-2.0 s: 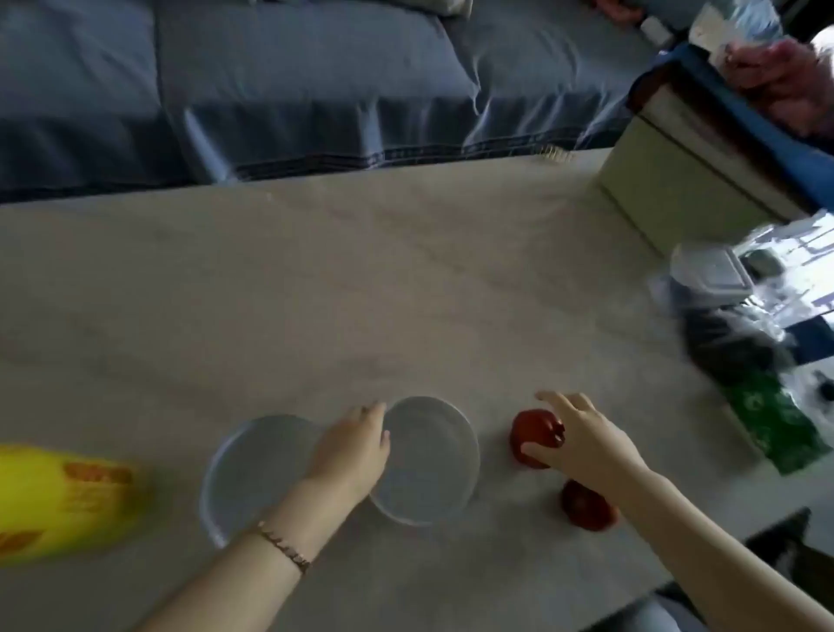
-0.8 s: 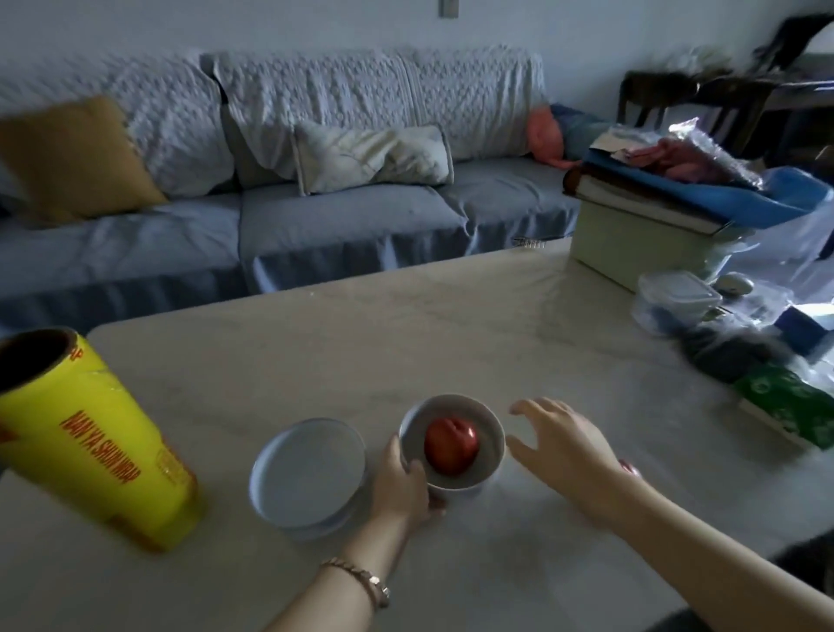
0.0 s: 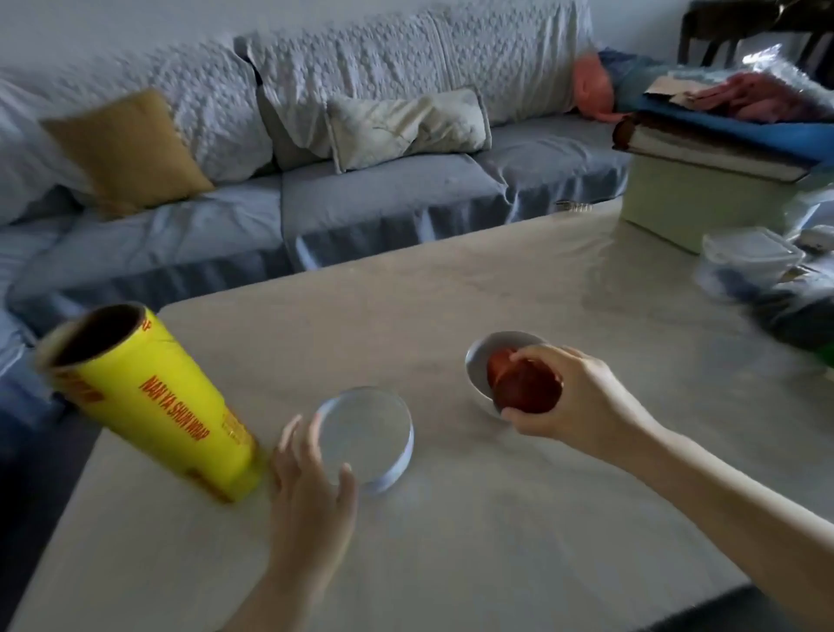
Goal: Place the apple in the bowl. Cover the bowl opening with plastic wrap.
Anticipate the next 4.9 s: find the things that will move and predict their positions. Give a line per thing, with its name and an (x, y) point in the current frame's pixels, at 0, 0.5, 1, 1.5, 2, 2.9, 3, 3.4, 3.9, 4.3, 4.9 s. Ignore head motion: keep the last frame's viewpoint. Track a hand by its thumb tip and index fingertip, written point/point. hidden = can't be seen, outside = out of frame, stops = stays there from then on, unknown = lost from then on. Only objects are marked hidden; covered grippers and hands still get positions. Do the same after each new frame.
pale blue bowl: (364, 439) (352, 447) (376, 502) stops
dark red apple: (528, 388) (367, 429) (369, 499) stops
yellow plastic wrap roll: (159, 404) (159, 404) (159, 404) (162, 414) (239, 539) (328, 550) (332, 546) (346, 524) (388, 511) (353, 524) (330, 528)
clear plastic wrap sheet: hidden hidden hidden hidden hidden hidden hidden (420, 420) (454, 376) (438, 416) (408, 469)
left hand: (343, 459)/(313, 420) (334, 480)/(327, 443) (312, 509)/(251, 485) (211, 398)/(123, 383) (282, 513)/(241, 433) (398, 535)/(329, 445) (400, 526)/(330, 441) (412, 492)/(336, 413) (417, 541)/(354, 404) (379, 540)/(339, 411) (355, 523)/(322, 414)
right hand: (503, 418)/(504, 369) (351, 456)/(350, 414) (349, 522)/(352, 468) (358, 479)/(351, 468) (268, 386)/(277, 352) (388, 401)/(403, 416) (376, 415)/(402, 422) (385, 446)/(401, 469) (435, 381)/(442, 413) (431, 407)/(427, 434) (394, 527)/(395, 522)

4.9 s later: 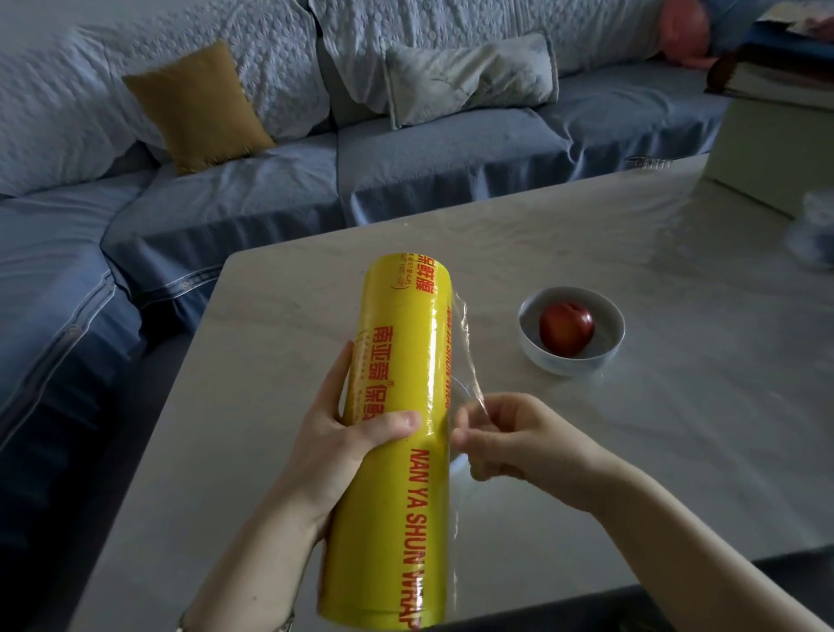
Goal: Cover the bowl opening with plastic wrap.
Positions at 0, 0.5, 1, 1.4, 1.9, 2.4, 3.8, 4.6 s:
yellow plastic wrap roll: (395, 434) (396, 405) (394, 396) (407, 386) (453, 364) (428, 384) (395, 402) (389, 403)
clear plastic wrap sheet: (468, 391) (461, 386) (460, 380) (474, 374) (531, 356) (499, 393) (440, 431) (443, 431)
left hand: (419, 429)/(386, 341) (421, 398)/(384, 321) (419, 383)/(381, 317) (450, 365)/(353, 304) (456, 355)/(425, 316) (449, 379)/(399, 311) (425, 397)/(394, 321) (425, 386)/(382, 321)
right hand: (454, 438)/(452, 437) (446, 434)/(426, 441) (448, 423)/(459, 446) (470, 396)/(436, 409) (520, 370)/(489, 361) (516, 372)/(520, 422) (436, 361)/(440, 378) (476, 391)/(458, 385)

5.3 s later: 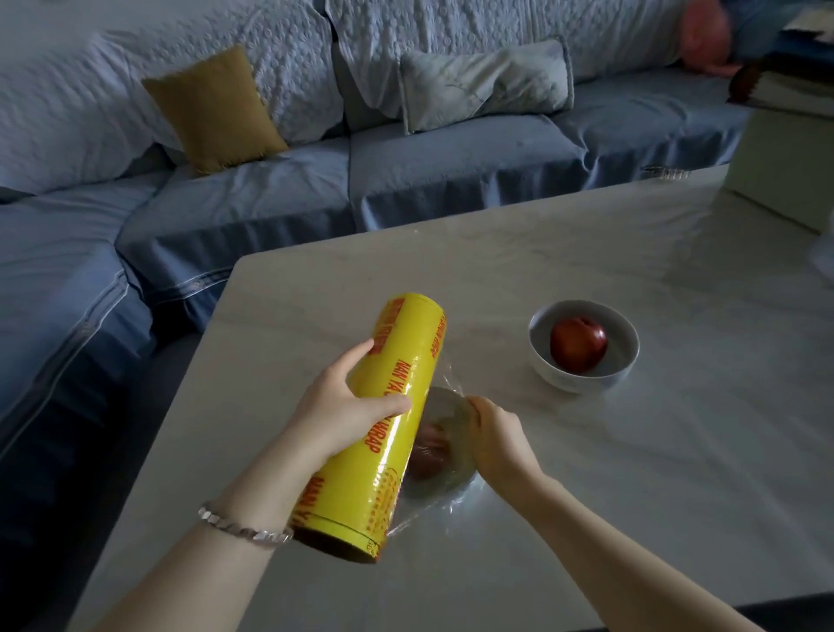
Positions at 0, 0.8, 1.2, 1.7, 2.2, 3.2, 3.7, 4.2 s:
pale blue bowl: (430, 450) (415, 447) (447, 443) (472, 435) (464, 439) stops
dark red apple: (426, 451) (424, 450) (451, 445) (472, 443) (454, 451) stops
yellow plastic wrap roll: (378, 424) (336, 438) (332, 485) (357, 487) stops
clear plastic wrap sheet: (435, 447) (424, 445) (446, 441) (470, 442) stops
left hand: (411, 397)/(373, 333) (361, 416)/(338, 376) (369, 452)/(297, 405) (379, 436)/(313, 404) (385, 430)/(324, 383) (384, 429)/(323, 385) (377, 432)/(318, 385) (381, 425)/(320, 386)
right hand: (470, 412)/(458, 415) (473, 409)/(455, 409) (493, 397)/(477, 393) (513, 394)/(494, 368) (386, 386)/(396, 375) (393, 370)/(409, 381) (423, 316)/(410, 349) (377, 417)/(400, 418)

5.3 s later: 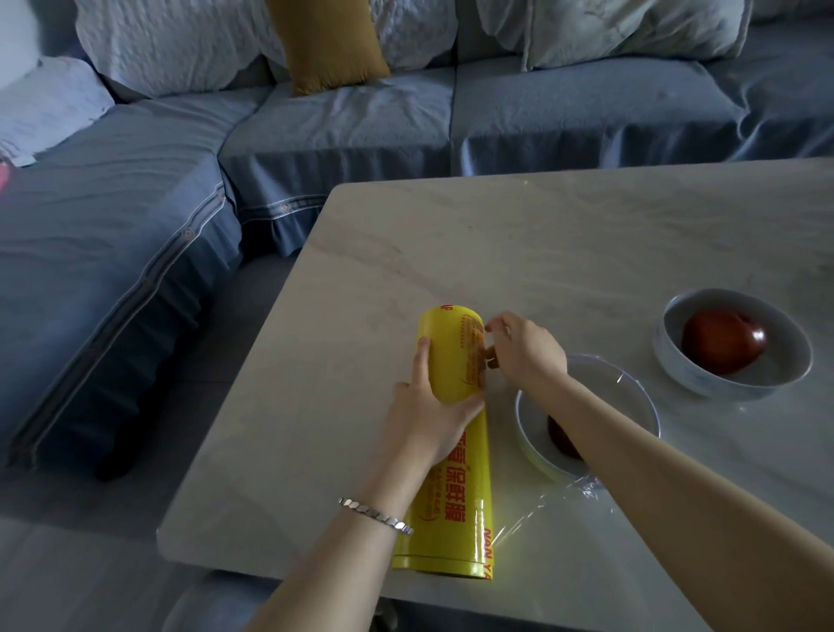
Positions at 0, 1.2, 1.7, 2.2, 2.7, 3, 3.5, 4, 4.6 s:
yellow plastic wrap roll: (448, 438) (451, 440) (446, 439) (447, 439) (445, 438) (445, 437) (448, 438) (447, 444) (430, 401)
left hand: (485, 387)/(423, 331) (485, 385)/(485, 327) (480, 388)/(421, 340) (478, 380)/(421, 337) (470, 382)/(416, 339) (467, 383)/(419, 341) (470, 385)/(421, 340) (493, 419)/(423, 374) (460, 377)/(401, 348)
right hand: (494, 318)/(485, 335) (513, 371)/(489, 375) (475, 432)/(500, 420) (490, 394)/(518, 404) (497, 329)/(497, 366) (465, 467)/(489, 458) (476, 409)/(507, 436) (459, 430)/(475, 440) (440, 455)/(472, 462)

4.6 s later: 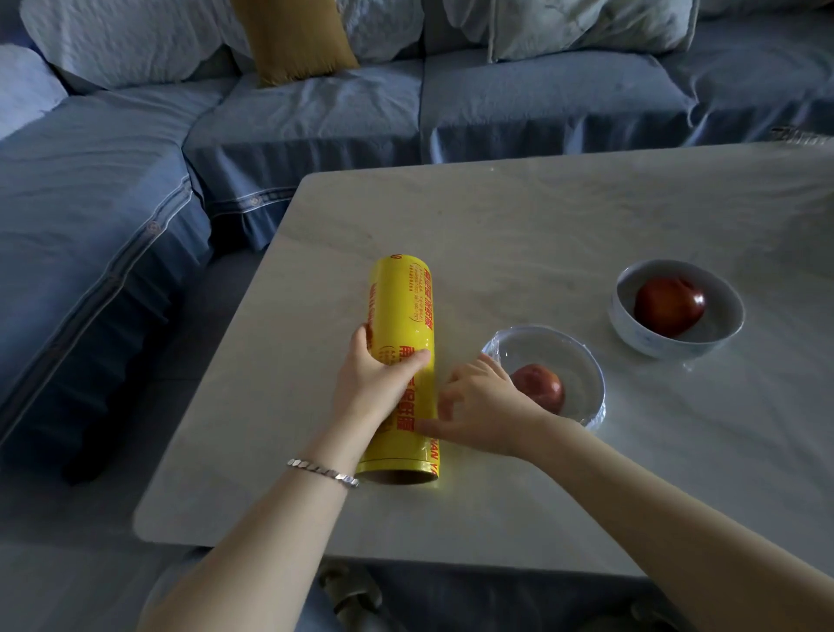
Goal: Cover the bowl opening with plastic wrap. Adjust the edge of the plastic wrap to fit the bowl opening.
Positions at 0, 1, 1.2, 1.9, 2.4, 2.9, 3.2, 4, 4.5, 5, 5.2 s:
pale blue bowl: (543, 384) (543, 384) (543, 384) (543, 384) (538, 390) (540, 390) (559, 403) (557, 415) stops
dark red apple: (537, 391) (537, 391) (537, 391) (535, 392) (535, 393) (537, 393) (555, 406) (549, 415) stops
yellow plastic wrap roll: (400, 367) (390, 368) (390, 367) (344, 281) (360, 205) (348, 231) stops
clear plastic wrap sheet: (534, 382) (529, 380) (534, 379) (532, 365) (533, 390) (536, 389) (555, 400) (553, 409) stops
left hand: (429, 347)/(373, 324) (411, 343)/(365, 326) (413, 345)/(368, 336) (381, 292)/(301, 261) (401, 238)/(320, 201) (393, 272)/(310, 246) (503, 348)/(495, 373) (509, 331)/(499, 350) (507, 337)/(484, 361) (492, 350)/(494, 369) (485, 341)/(495, 363)
right hand: (411, 419)/(442, 425) (479, 432)/(497, 448) (465, 459)/(474, 451) (472, 415)/(496, 431) (591, 354)/(584, 374) (593, 362)/(596, 389) (609, 430)/(619, 404) (557, 345)/(554, 353) (579, 310)/(579, 332) (561, 347)/(576, 348) (550, 345)/(563, 350)

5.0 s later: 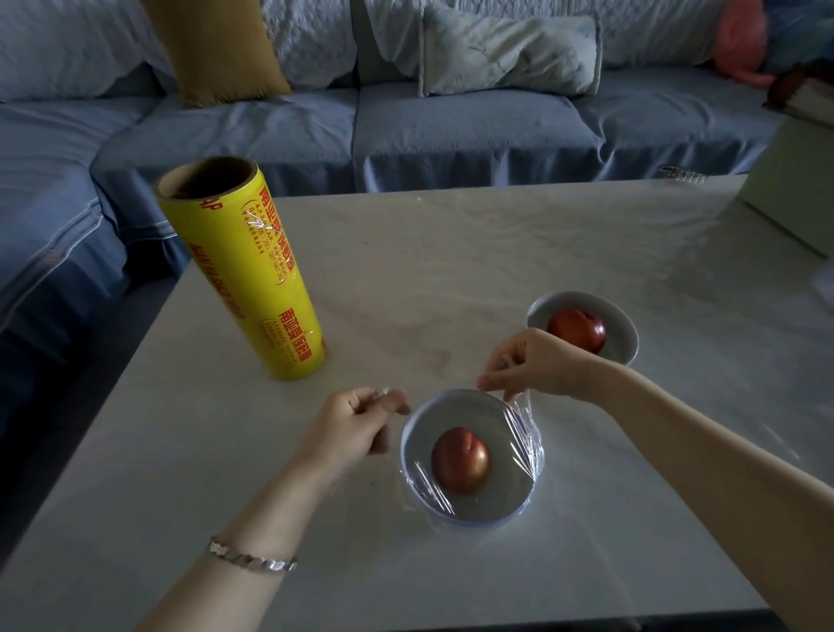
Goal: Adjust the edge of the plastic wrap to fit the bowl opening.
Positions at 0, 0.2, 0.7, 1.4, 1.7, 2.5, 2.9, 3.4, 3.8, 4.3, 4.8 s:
pale blue bowl: (469, 457) (469, 457) (469, 457) (460, 466) (464, 465) (456, 442) (434, 433) (435, 429) (436, 428) (430, 435) (430, 435)
dark red apple: (460, 460) (460, 460) (460, 460) (451, 467) (450, 466) (450, 446) (430, 438) stops
clear plastic wrap sheet: (469, 450) (469, 452) (467, 449) (461, 461) (467, 459) (458, 438) (434, 425) (443, 423) (441, 427) stops
left hand: (403, 393)/(403, 414) (395, 384)/(405, 406) (358, 381)/(378, 399) (394, 411)/(384, 420) (483, 478)/(438, 375) (497, 497)/(443, 359) (493, 468)/(396, 369) (473, 483)/(436, 349) (475, 480)/(430, 351) (475, 489)/(401, 370) (465, 495)/(441, 356)
right hand: (470, 386)/(484, 387) (462, 383)/(475, 387) (481, 359)/(497, 378) (473, 385)/(483, 410) (493, 395)/(493, 416) (499, 373)/(499, 400) (470, 378)/(464, 402) (493, 335)/(498, 350) (500, 368)/(500, 380) (475, 392)/(473, 412) (505, 371)/(502, 389)

